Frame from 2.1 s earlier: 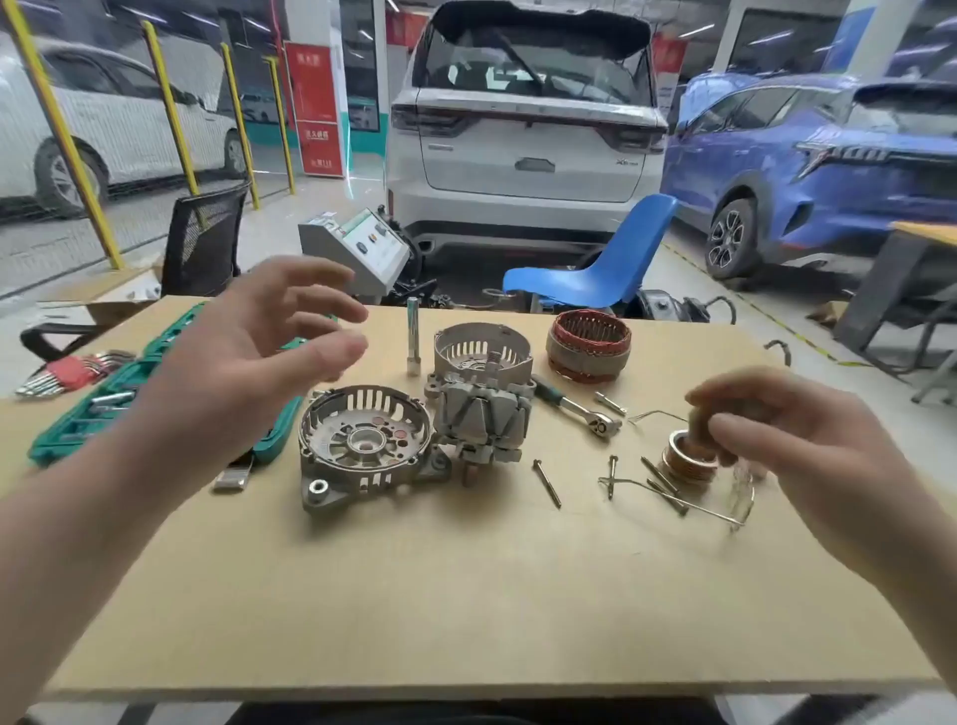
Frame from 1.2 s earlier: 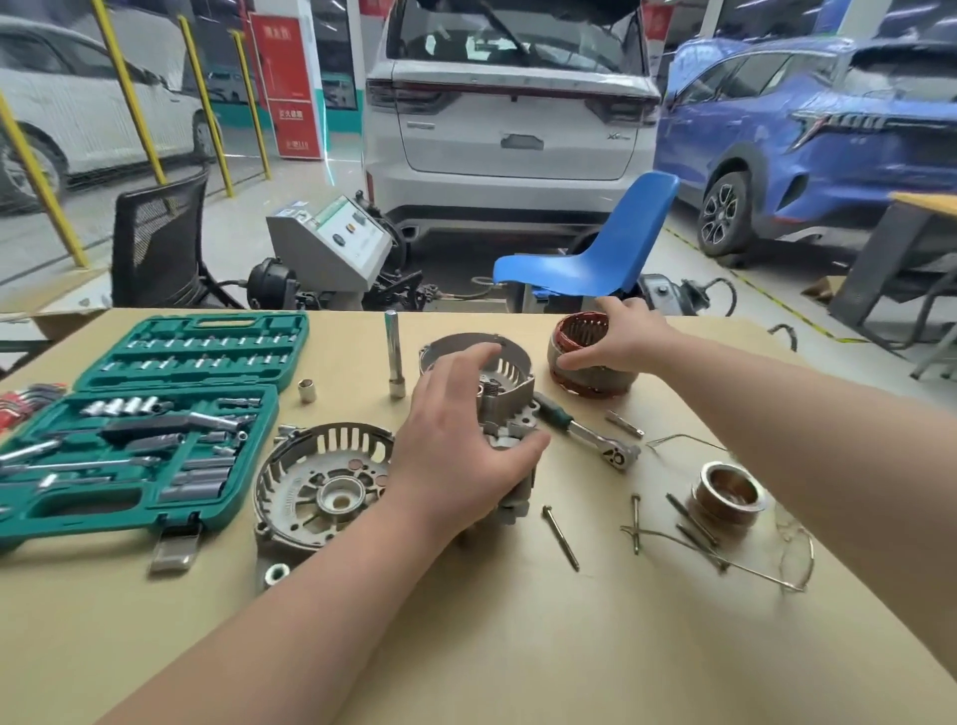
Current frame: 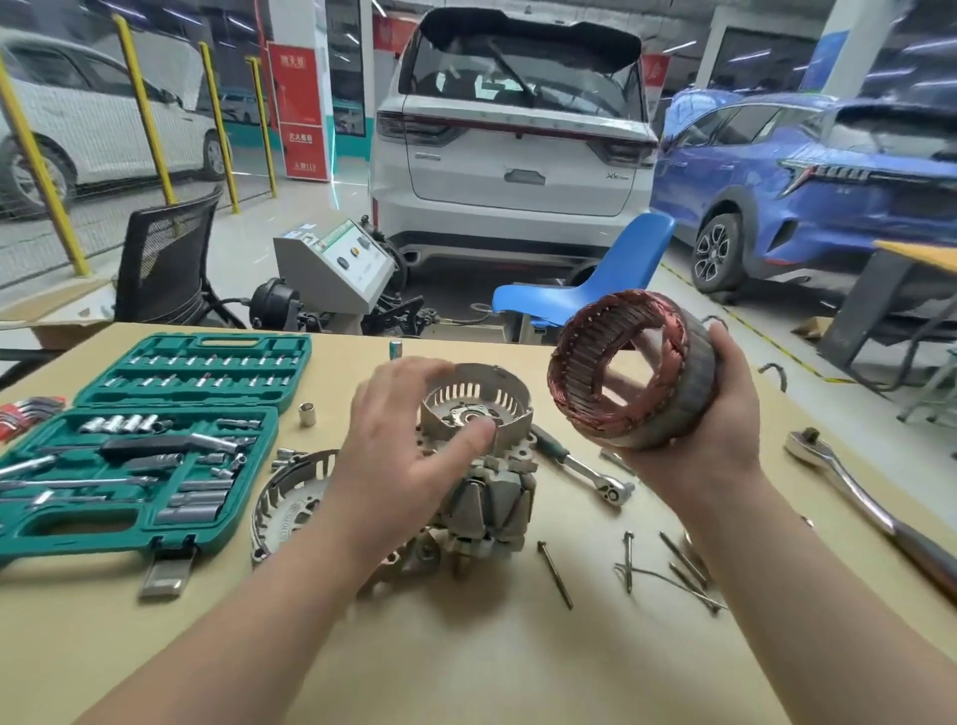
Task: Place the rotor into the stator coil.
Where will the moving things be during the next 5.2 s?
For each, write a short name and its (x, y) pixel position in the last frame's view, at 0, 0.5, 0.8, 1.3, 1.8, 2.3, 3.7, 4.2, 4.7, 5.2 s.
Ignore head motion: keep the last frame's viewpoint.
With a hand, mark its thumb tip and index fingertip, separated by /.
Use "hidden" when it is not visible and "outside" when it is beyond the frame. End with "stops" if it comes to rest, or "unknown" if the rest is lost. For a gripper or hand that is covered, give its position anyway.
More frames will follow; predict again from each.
copper-wound stator coil: (631, 371) (667, 426) (649, 438) (649, 441) (645, 443) (618, 465) (598, 481) (608, 467) (642, 456) (645, 457)
grey claw-pole rotor: (484, 501) (484, 501) (484, 501) (482, 497) (461, 507) (441, 556) (469, 589) (486, 583) (527, 559) (509, 556)
left hand: (481, 424)/(456, 367) (347, 519)/(315, 470) (544, 517)/(473, 392) (526, 443)/(490, 438) (480, 434)/(458, 438) (428, 510)/(387, 518) (456, 705)/(428, 501) (480, 680)/(474, 500) (530, 648)/(520, 469) (526, 641)/(502, 477)
right hand: (691, 324)/(617, 323) (707, 393)/(608, 380) (700, 401)/(605, 385) (696, 403)/(606, 388) (690, 404)/(600, 386) (654, 410)/(589, 397) (625, 421)/(578, 411) (645, 413)/(591, 402) (670, 402)/(626, 392) (674, 403)/(631, 389)

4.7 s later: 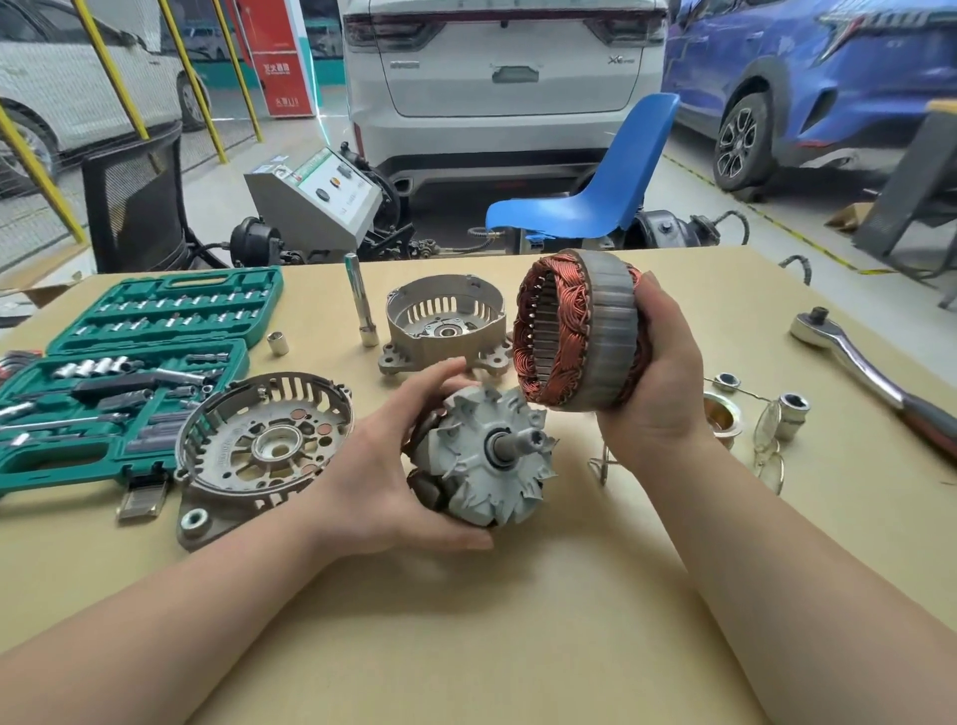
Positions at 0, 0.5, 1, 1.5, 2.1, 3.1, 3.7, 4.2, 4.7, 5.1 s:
copper-wound stator coil: (580, 330) (584, 327) (515, 386) (463, 424) (460, 431) (452, 434) (442, 437) (451, 436) (445, 438) (452, 430)
grey claw-pole rotor: (478, 454) (459, 452) (438, 455) (410, 469) (462, 438) (459, 434) (450, 440) (455, 440) (456, 437) (461, 432)
left hand: (484, 537)/(470, 367) (479, 530)/(450, 376) (467, 531)/(435, 382) (470, 546)/(410, 349) (462, 550)/(408, 355) (346, 357)/(408, 367) (366, 360)/(426, 358) (379, 377)/(424, 366) (374, 372)/(434, 365) (380, 380)/(428, 369)
right hand: (628, 277)/(584, 274) (631, 276)/(587, 268) (536, 379)/(521, 289) (464, 435)/(464, 329) (453, 456)/(469, 345) (446, 463)/(469, 343) (437, 472)/(452, 351) (443, 465)/(479, 337) (440, 476)/(465, 344) (452, 459)/(473, 312)

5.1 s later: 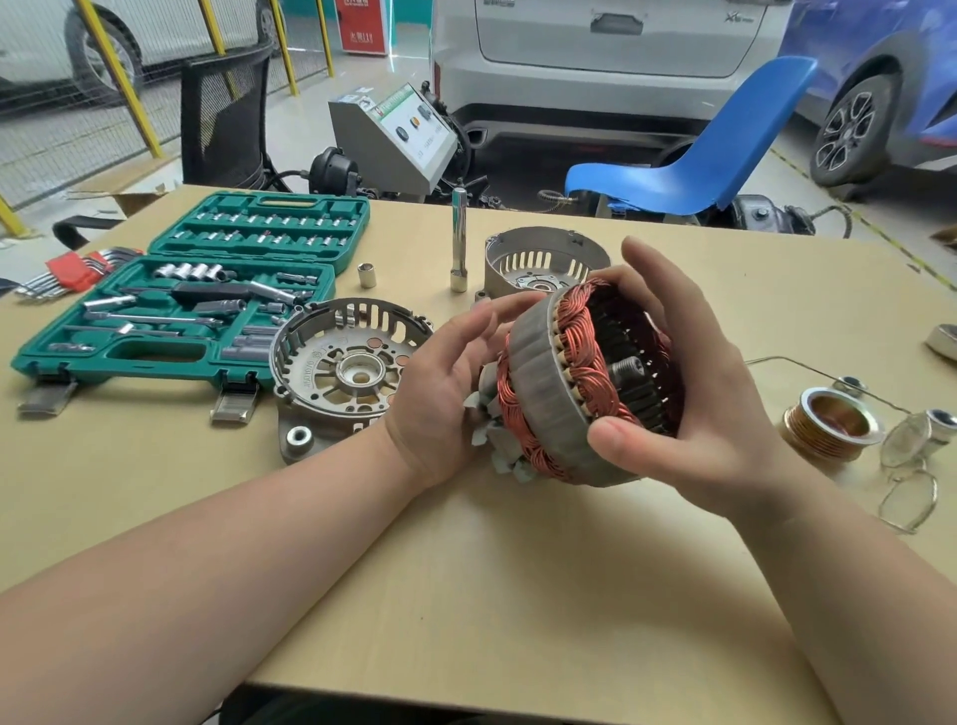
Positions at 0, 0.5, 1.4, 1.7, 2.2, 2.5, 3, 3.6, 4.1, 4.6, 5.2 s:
copper-wound stator coil: (583, 384) (573, 389) (590, 391) (598, 390) (628, 400) (594, 404) (546, 432) (542, 348) (544, 331) (532, 323) (524, 326)
grey claw-pole rotor: (565, 390) (562, 391) (574, 398) (581, 397) (623, 403) (587, 402) (547, 427) (542, 354) (539, 333) (529, 320) (525, 321)
left hand: (490, 322)/(536, 320) (488, 303)/(538, 311) (510, 351)/(543, 344) (518, 340)/(541, 335) (637, 334)/(624, 308) (569, 348)/(593, 301) (538, 362)/(547, 329) (489, 263)/(538, 255) (460, 221)/(513, 242) (456, 212)/(501, 241) (442, 218)/(485, 264)
right hand: (589, 413)/(621, 259) (574, 425)/(589, 277) (591, 433)/(616, 285) (596, 433)/(622, 276) (728, 309)/(630, 312) (698, 322)/(610, 316) (627, 350)/(584, 331) (603, 272)/(561, 266) (629, 239)/(575, 233) (616, 237)/(557, 229) (615, 236)/(553, 229)

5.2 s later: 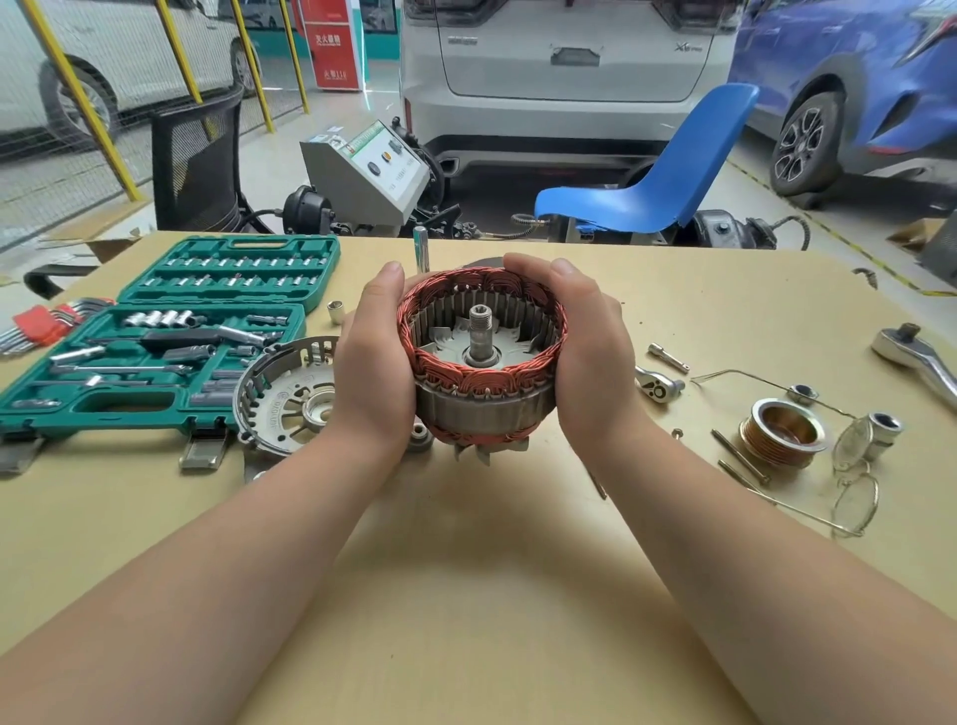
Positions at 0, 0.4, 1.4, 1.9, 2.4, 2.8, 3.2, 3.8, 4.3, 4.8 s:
copper-wound stator coil: (481, 359) (489, 363) (499, 374) (499, 377) (493, 379) (500, 388) (512, 395) (546, 403) (562, 451) (530, 431)
grey claw-pole rotor: (481, 354) (487, 360) (495, 371) (492, 374) (491, 374) (481, 372) (492, 378) (549, 398) (562, 448) (527, 434)
left hand: (393, 264)/(443, 301) (399, 275)/(458, 285) (413, 309)/(468, 296) (410, 311)/(467, 289) (412, 316)/(467, 304) (416, 300)/(469, 289) (447, 327)/(491, 294) (447, 310)/(488, 304) (499, 363)/(534, 366) (465, 343)/(495, 360)
right hand: (557, 272)/(503, 266) (566, 291)/(525, 279) (579, 302)/(519, 300) (581, 292)/(510, 304) (525, 299)/(517, 263) (472, 353)/(487, 349) (481, 368)/(503, 359) (566, 382)/(570, 383) (593, 443)/(588, 423) (560, 417)/(553, 409)

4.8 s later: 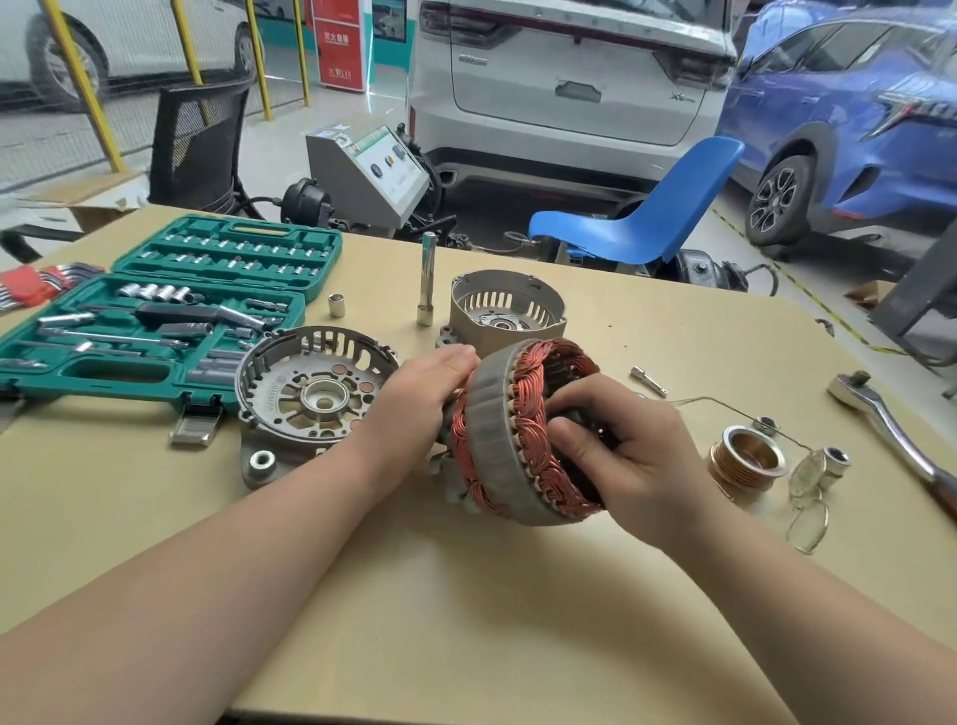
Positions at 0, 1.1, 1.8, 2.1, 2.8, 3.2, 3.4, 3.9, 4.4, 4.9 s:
copper-wound stator coil: (523, 433) (510, 424) (563, 455) (567, 455) (555, 443) (560, 442) (567, 439) (676, 415) (672, 522) (668, 513)
grey claw-pole rotor: (520, 437) (503, 427) (495, 442) (495, 440) (486, 430) (490, 435) (492, 436) (502, 438) (510, 439) (511, 440)
left hand: (469, 346)/(494, 365) (454, 370)/(484, 375) (498, 507)/(516, 398) (504, 502)/(523, 392) (499, 479)/(514, 383) (500, 480)/(513, 385) (500, 480)/(513, 385) (493, 477)/(501, 387) (497, 476)/(505, 387) (500, 478)/(513, 387)
right hand: (555, 422)/(548, 414) (504, 478)/(497, 327) (565, 550)/(576, 361) (569, 545)/(581, 370) (563, 529)/(565, 355) (572, 523)/(568, 350) (581, 508)/(561, 345) (691, 485)/(678, 310) (672, 641)/(723, 413) (667, 616)/(669, 401)

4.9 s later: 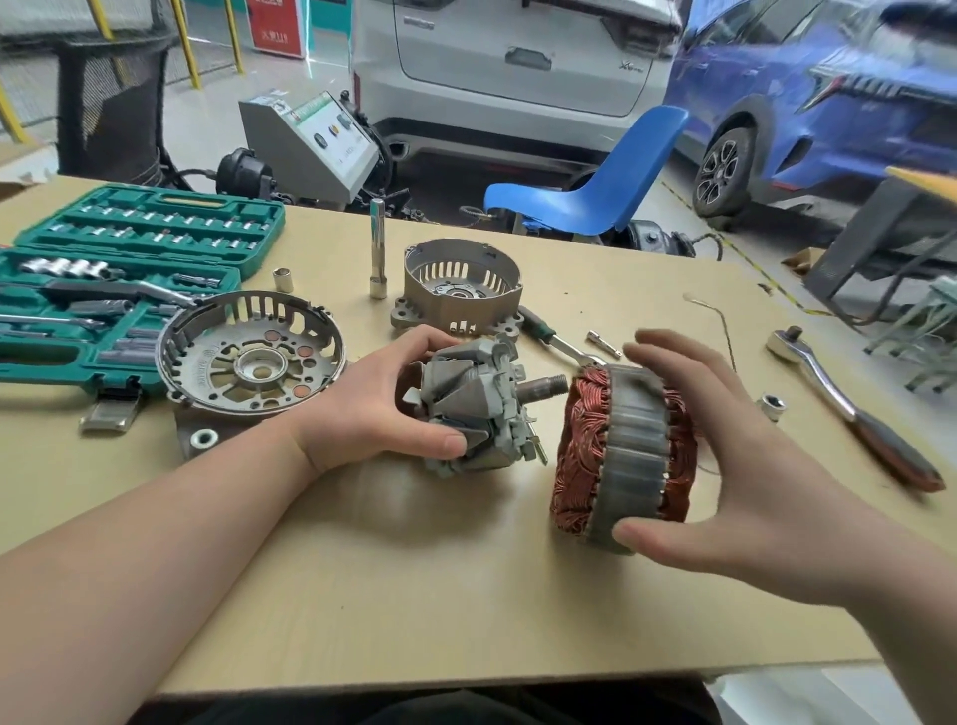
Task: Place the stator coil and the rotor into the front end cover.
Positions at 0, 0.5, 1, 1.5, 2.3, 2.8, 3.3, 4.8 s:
copper-wound stator coil: (624, 457) (603, 457) (624, 452) (635, 440) (617, 424) stops
wire-frame eyeglasses: (721, 347) (721, 347) (721, 347) (721, 347) (721, 347) (773, 450) hidden hidden
right hand: (625, 553)/(622, 352) (606, 574)/(546, 428) (595, 549)/(590, 373) (604, 498)/(666, 358) (642, 477)/(701, 355) (824, 456)/(812, 457) unknown

